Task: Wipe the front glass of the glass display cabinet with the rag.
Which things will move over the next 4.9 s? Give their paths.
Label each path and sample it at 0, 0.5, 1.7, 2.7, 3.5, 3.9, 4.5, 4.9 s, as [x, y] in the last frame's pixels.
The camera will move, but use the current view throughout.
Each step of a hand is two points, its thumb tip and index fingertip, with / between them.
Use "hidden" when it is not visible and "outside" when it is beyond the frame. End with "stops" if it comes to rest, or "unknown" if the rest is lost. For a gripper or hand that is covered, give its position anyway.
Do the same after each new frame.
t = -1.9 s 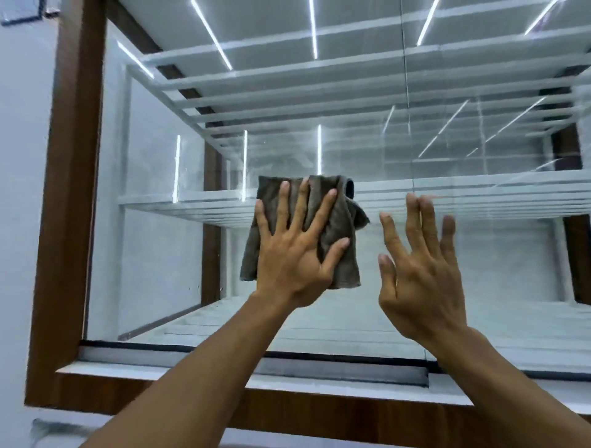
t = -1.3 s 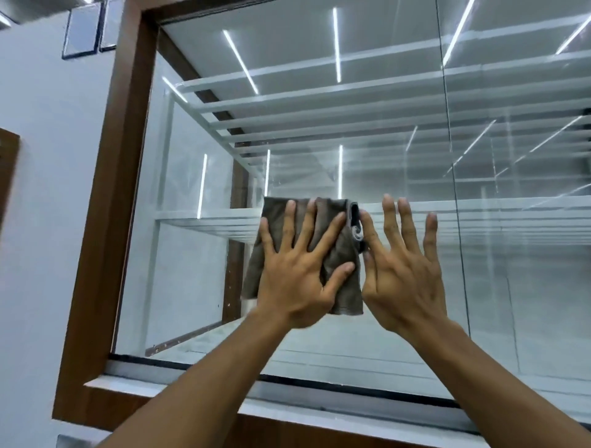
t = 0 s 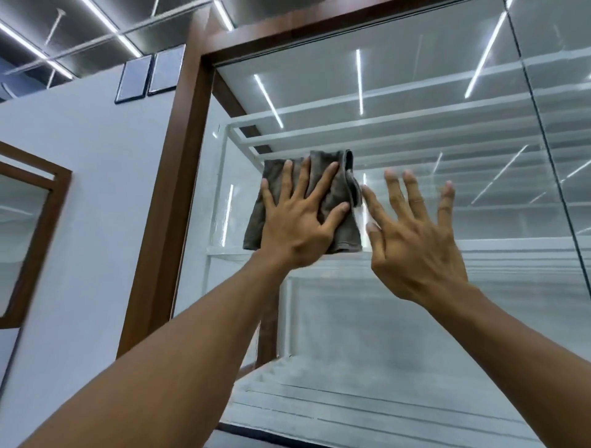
dark gray rag: [305, 203] [275, 215] [248, 227] [232, 305] [272, 373] [277, 374] [280, 373] [335, 380]
left hand: [341, 205]/[330, 161] [308, 212]/[292, 172] [279, 228]/[270, 185] [272, 305]/[250, 259] [310, 400]/[303, 327] [325, 391]/[303, 319] [324, 391]/[311, 322] [384, 408]/[370, 332]
right hand: [374, 223]/[370, 183] [371, 226]/[372, 187] [303, 235]/[303, 200] [349, 339]/[349, 288] [360, 373]/[355, 317] [364, 380]/[356, 322] [415, 402]/[408, 335] [462, 409]/[453, 338]

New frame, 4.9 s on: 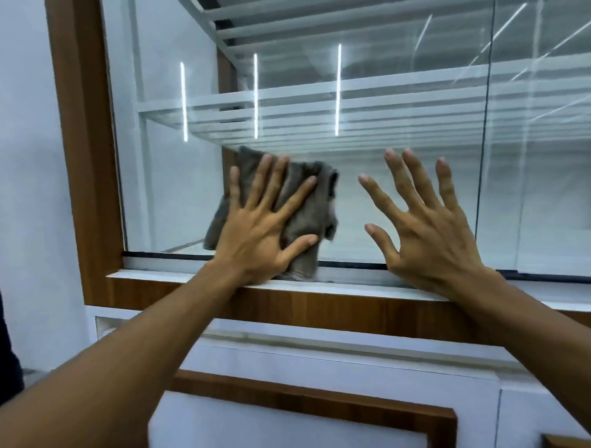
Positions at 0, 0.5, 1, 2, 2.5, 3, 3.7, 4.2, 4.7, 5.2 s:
dark gray rag: [272, 212] [282, 215] [304, 189] outside outside outside outside outside outside outside
left hand: [312, 229]/[303, 172] [321, 225]/[307, 169] [347, 194]/[322, 139] outside outside outside outside outside outside outside
right hand: [370, 221]/[370, 168] [393, 221]/[391, 169] [422, 202]/[437, 141] outside outside outside outside outside outside outside

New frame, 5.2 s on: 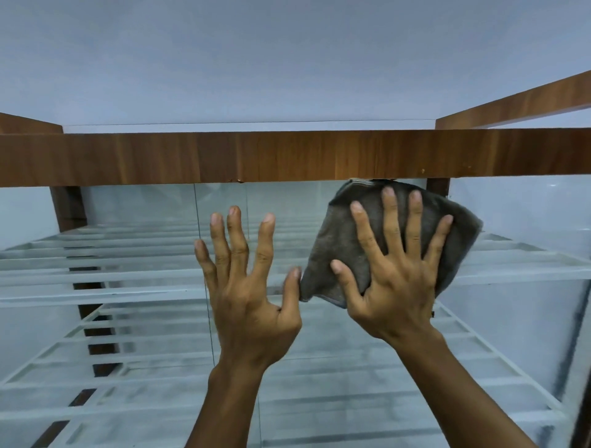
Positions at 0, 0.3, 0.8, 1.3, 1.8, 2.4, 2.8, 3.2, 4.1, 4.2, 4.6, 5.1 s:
dark gray rag: [390, 245] [438, 243] [440, 245] [457, 247] [474, 251] [458, 258] [436, 260] [467, 262] [523, 258] [565, 239] outside outside
left hand: [289, 260]/[259, 211] [306, 256]/[275, 209] [347, 249]/[325, 193] [361, 247]/[335, 196] [370, 249]/[340, 204] [367, 255]/[338, 206] [361, 259]/[340, 208] [365, 256]/[337, 208] [425, 257]/[409, 202] [442, 257]/[424, 202] [438, 261]/[414, 210] [437, 261]/[414, 210]
right hand: [337, 252]/[364, 198] [383, 250]/[413, 198] [379, 258]/[399, 201] [396, 255]/[424, 201] [414, 263]/[439, 206] [397, 276]/[423, 217] [382, 281]/[395, 219] [403, 278]/[427, 217] [469, 275]/[487, 215] [498, 252]/[529, 195] [536, 246]/[570, 188] [548, 243]/[585, 186]

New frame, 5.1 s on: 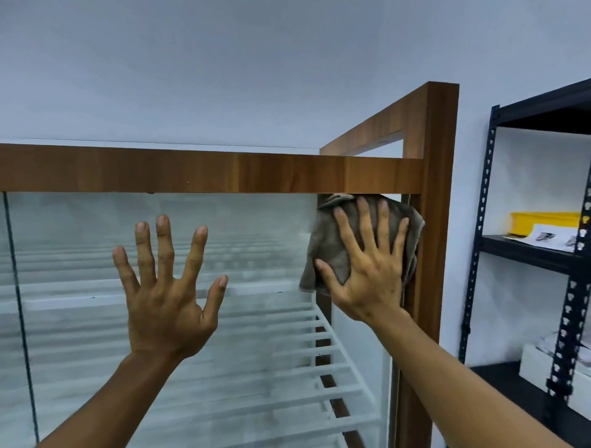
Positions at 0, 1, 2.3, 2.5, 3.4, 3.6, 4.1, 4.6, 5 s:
dark gray rag: [362, 246] [343, 248] [182, 259] [158, 263] [133, 286] [113, 293] [40, 315] [63, 300] [58, 305]
left hand: [221, 271]/[196, 223] [276, 266]/[260, 214] [128, 308]/[101, 256] [81, 319]/[50, 270] [161, 283]/[138, 232] [140, 289]/[108, 238] [108, 304]/[76, 255] [127, 290]/[92, 244] [123, 295]/[88, 249]
right hand: [319, 253]/[345, 204] [291, 261]/[317, 211] [133, 289]/[137, 227] [101, 288]/[119, 225] [166, 295]/[179, 239] [166, 306]/[179, 247] [174, 301]/[181, 247] [177, 324]/[188, 277] [178, 325]/[189, 278]

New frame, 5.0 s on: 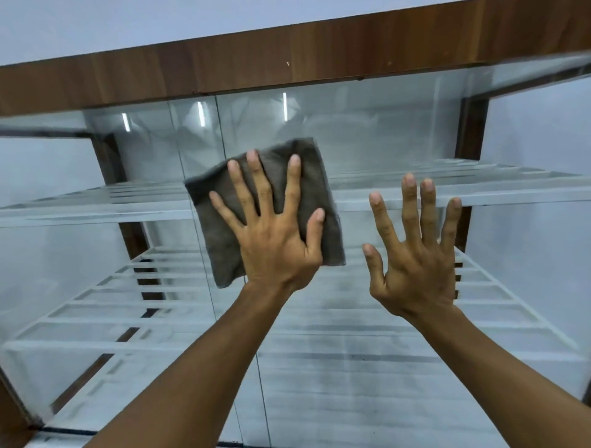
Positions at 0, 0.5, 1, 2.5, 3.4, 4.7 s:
dark gray rag: [266, 211] [340, 212] [370, 230] [400, 224] [457, 218] [534, 218]
left hand: [317, 204]/[285, 157] [394, 207]/[369, 155] [410, 224]/[385, 177] [440, 204]/[395, 172] [501, 196]/[458, 162] [582, 201]/[542, 161]
right hand: [367, 236]/[381, 186] [438, 232]/[453, 178] [487, 228]/[523, 169] [511, 221]/[565, 171] [548, 235]/[575, 194] outside

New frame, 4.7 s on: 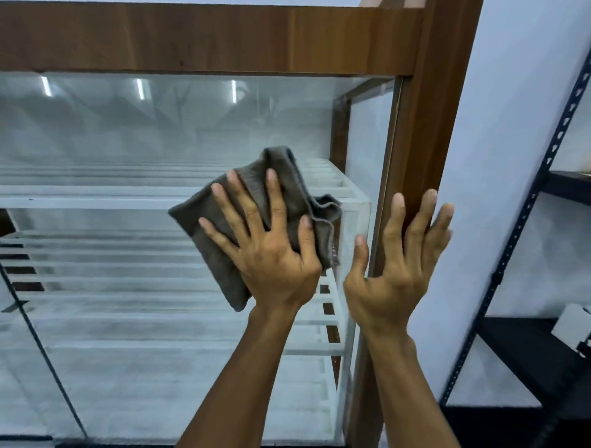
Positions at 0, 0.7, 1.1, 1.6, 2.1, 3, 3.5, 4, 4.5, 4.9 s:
dark gray rag: [259, 224] [277, 247] [295, 261] [304, 241] [310, 237] [311, 250] [314, 302] [309, 368] [307, 401] [308, 425]
left hand: [304, 211]/[266, 171] [319, 237]/[289, 199] [342, 255]/[319, 213] [349, 242]/[331, 195] [359, 240]/[341, 191] [358, 258]/[341, 208] [356, 318]/[348, 276] [348, 381]/[344, 348] [342, 413]/[340, 383] [339, 434]/[337, 408]
right hand: [366, 231]/[402, 198] [386, 245]/[400, 211] [386, 249]/[397, 216] [388, 271]/[400, 236] [386, 286]/[399, 254] [380, 329]/[390, 302] [367, 371]/[379, 345] [366, 395]/[378, 375] [364, 395]/[375, 371] [365, 401]/[374, 375]

